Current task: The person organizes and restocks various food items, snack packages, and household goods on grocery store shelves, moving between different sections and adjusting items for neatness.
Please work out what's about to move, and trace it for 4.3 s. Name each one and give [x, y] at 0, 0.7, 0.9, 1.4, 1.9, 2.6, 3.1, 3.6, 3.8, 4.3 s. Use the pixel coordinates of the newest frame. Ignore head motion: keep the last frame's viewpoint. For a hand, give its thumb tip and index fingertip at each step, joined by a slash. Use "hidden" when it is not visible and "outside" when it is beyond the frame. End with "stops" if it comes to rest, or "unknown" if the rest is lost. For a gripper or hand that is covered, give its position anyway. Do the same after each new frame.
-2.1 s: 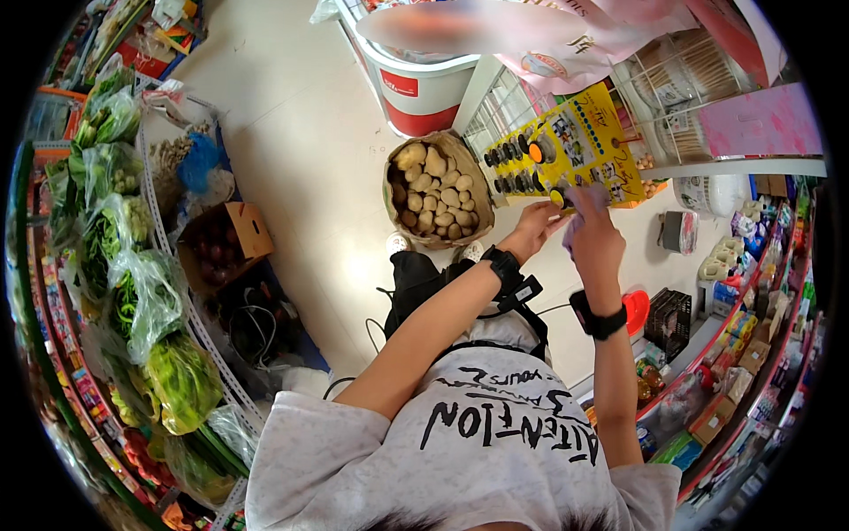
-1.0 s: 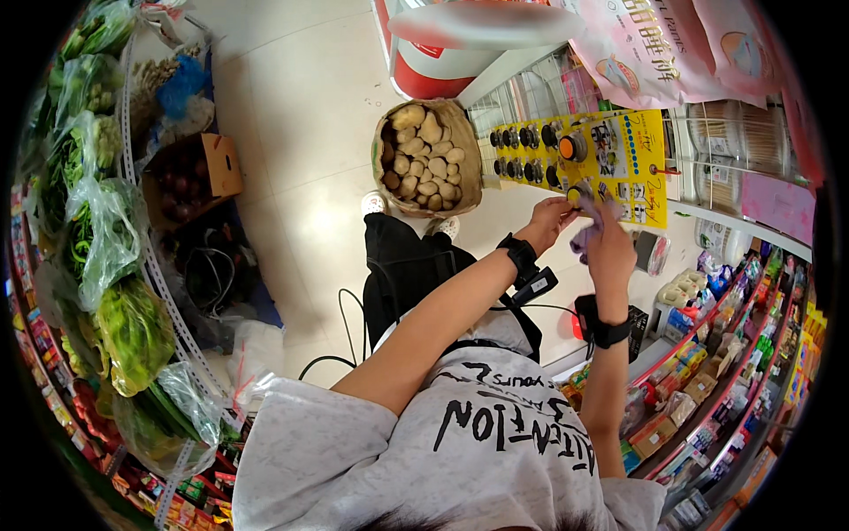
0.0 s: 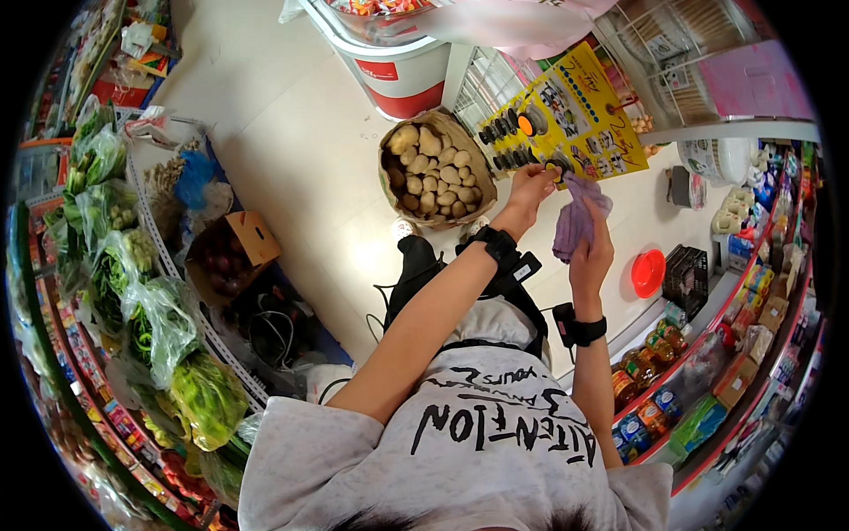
purple cleaning cloth: [577, 216] [554, 219] [548, 195] [565, 217] [491, 233] [491, 233] [491, 233] [482, 241] [487, 246] [528, 275]
left hand: [555, 169]/[549, 167] [550, 165]/[550, 172] [553, 165]/[556, 170] [557, 175]/[555, 173] [544, 182]/[548, 188] [456, 279]/[452, 271] [446, 273]/[450, 269] [449, 265]/[454, 265] [451, 271]/[455, 269] [528, 269]/[525, 262]
right hand: [590, 233]/[587, 196] [576, 233]/[579, 202] [573, 218]/[576, 184] [571, 185]/[579, 175] [574, 231]/[571, 220] [525, 252]/[523, 250] [516, 252]/[522, 245] [496, 236]/[503, 234] [502, 249]/[505, 246] [544, 278]/[536, 269]

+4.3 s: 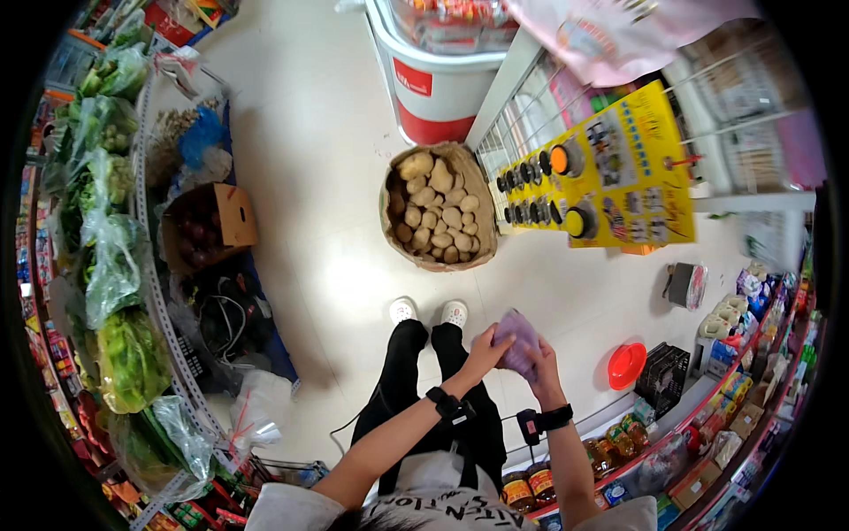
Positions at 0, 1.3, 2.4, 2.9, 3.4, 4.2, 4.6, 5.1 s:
purple cleaning cloth: [517, 341] [589, 177] [547, 209] [566, 178] [558, 212] [545, 160] [560, 169] [568, 175]
yellow display card with yellow-capped item: [626, 219] [621, 220] [631, 217] [618, 204] [622, 209] [649, 217] stops
left hand: [514, 334]/[512, 325] [582, 224]/[573, 227] [579, 227]/[573, 220] [577, 213]/[561, 199] [582, 229]/[574, 219] [566, 166]/[563, 159] [567, 170]/[565, 165] [562, 166]/[562, 185]
right hand: [529, 348]/[522, 336] [622, 216]/[619, 189] [580, 206]/[573, 188] [606, 214]/[602, 176] [607, 215]/[594, 187] [581, 159]/[578, 136] [578, 203]/[581, 179] [608, 191]/[603, 155]

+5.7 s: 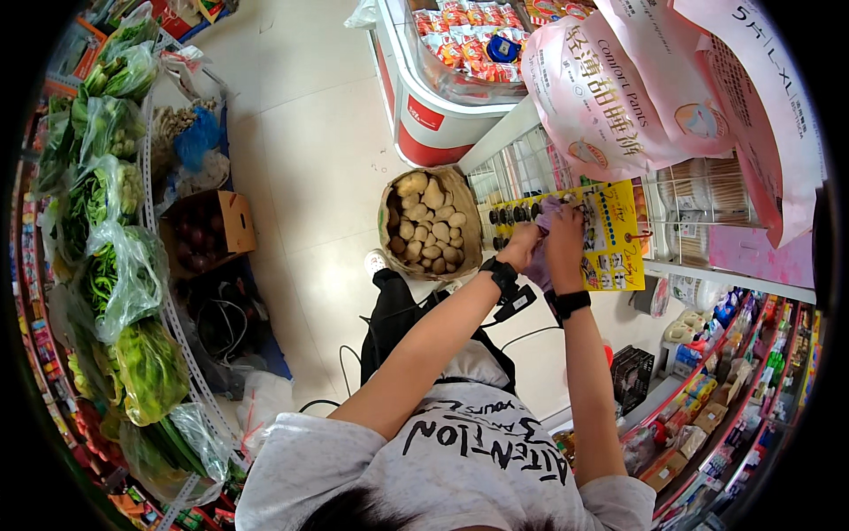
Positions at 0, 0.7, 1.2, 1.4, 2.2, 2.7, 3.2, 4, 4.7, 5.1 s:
purple cleaning cloth: [545, 242] [531, 264] [534, 254] [529, 255] [524, 267] [537, 256] [535, 277] [612, 252] [574, 266] [583, 242]
left hand: [540, 226]/[544, 229] [557, 231]/[542, 221] [552, 231]/[539, 219] stops
right hand: [554, 226]/[555, 215] [526, 256]/[525, 245] [538, 252]/[551, 241] [531, 248]/[539, 237] [533, 255]/[539, 240] [552, 254]/[570, 231] [547, 272]/[567, 246] [608, 270]/[618, 247] [557, 242]/[563, 232] [537, 223]/[538, 220]

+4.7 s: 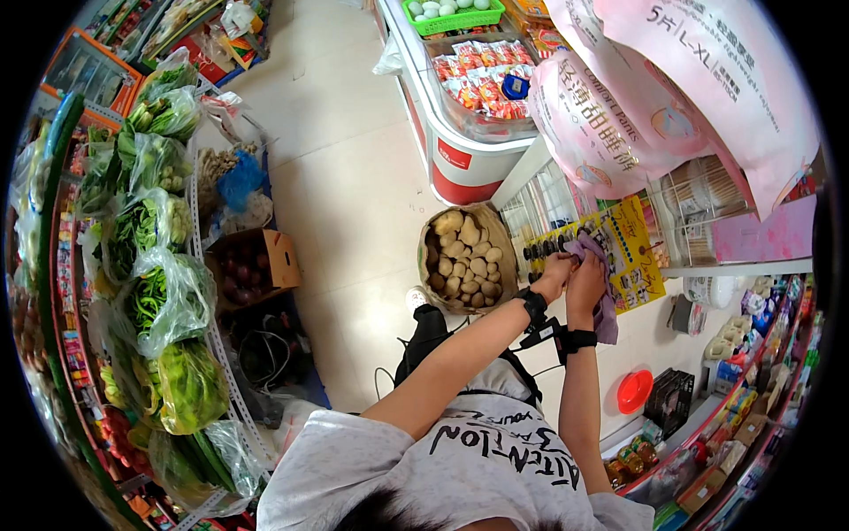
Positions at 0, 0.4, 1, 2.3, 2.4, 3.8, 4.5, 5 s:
purple cleaning cloth: [598, 285] [608, 262] [535, 228] [409, 350] [399, 345] [323, 93] [356, 33] [398, 26]
left hand: [576, 258]/[578, 262] [574, 258]/[572, 255] [538, 268]/[546, 256] [389, 313]/[403, 305] [378, 304]/[387, 300] [310, 78]/[310, 80] [358, 29]/[369, 35] [400, 14]/[412, 20]
right hand: [581, 264]/[586, 254] [563, 249]/[564, 246] [557, 257]/[560, 237] [437, 385]/[436, 356] [425, 378]/[422, 350] [350, 96]/[341, 85] [364, 31]/[364, 19] [410, 20]/[424, 31]

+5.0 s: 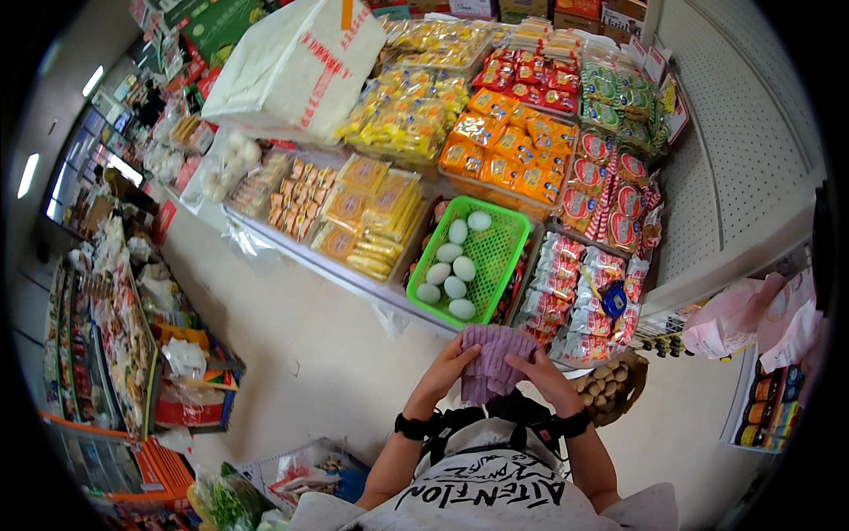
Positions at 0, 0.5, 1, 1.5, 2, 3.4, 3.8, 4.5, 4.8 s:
purple cleaning cloth: [495, 361] [520, 337] [512, 304] [518, 302] [516, 308] [516, 306] [516, 306] [511, 310] [508, 309]
left hand: [479, 345]/[485, 332] [503, 323]/[507, 312] [499, 294]/[504, 281] [504, 292]/[508, 278] [501, 297]/[507, 284] [506, 295]/[511, 282] [500, 298]/[505, 284] [499, 305]/[497, 296] [498, 301]/[498, 293]
right hand: [514, 353]/[514, 336] [532, 330]/[531, 320] [648, 312]/[663, 282] [680, 392]/[722, 348] [687, 400]/[729, 350] [693, 412]/[736, 345] [696, 434]/[726, 374] [553, 365]/[572, 339] [545, 364]/[559, 337]

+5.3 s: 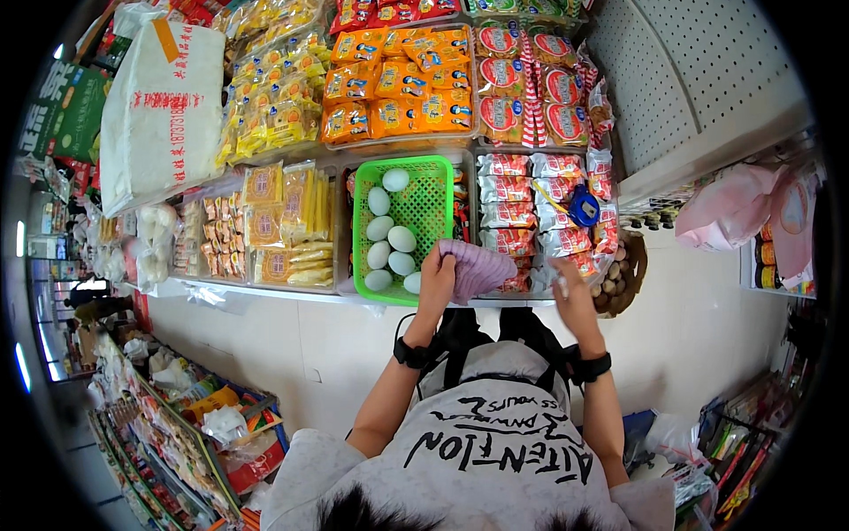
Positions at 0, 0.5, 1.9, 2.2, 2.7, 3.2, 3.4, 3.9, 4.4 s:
purple cleaning cloth: [475, 268] [484, 277] [525, 302] [528, 298] [529, 295] [522, 262] [514, 212] [476, 178] [484, 176]
left hand: [451, 257]/[458, 252] [470, 240]/[471, 262] [547, 262]/[531, 269] [547, 254]/[532, 260] [544, 250]/[533, 255] [538, 207]/[527, 209] [524, 159]/[513, 146] [500, 145]/[496, 108] [512, 148]/[503, 110]
right hand: [557, 282]/[556, 258] [576, 225]/[586, 181] [605, 210]/[607, 180] [596, 179]/[596, 152] [593, 130]/[606, 110] [601, 116]/[611, 104] [601, 116]/[610, 106] [577, 125]/[577, 92] [548, 140]/[537, 109]

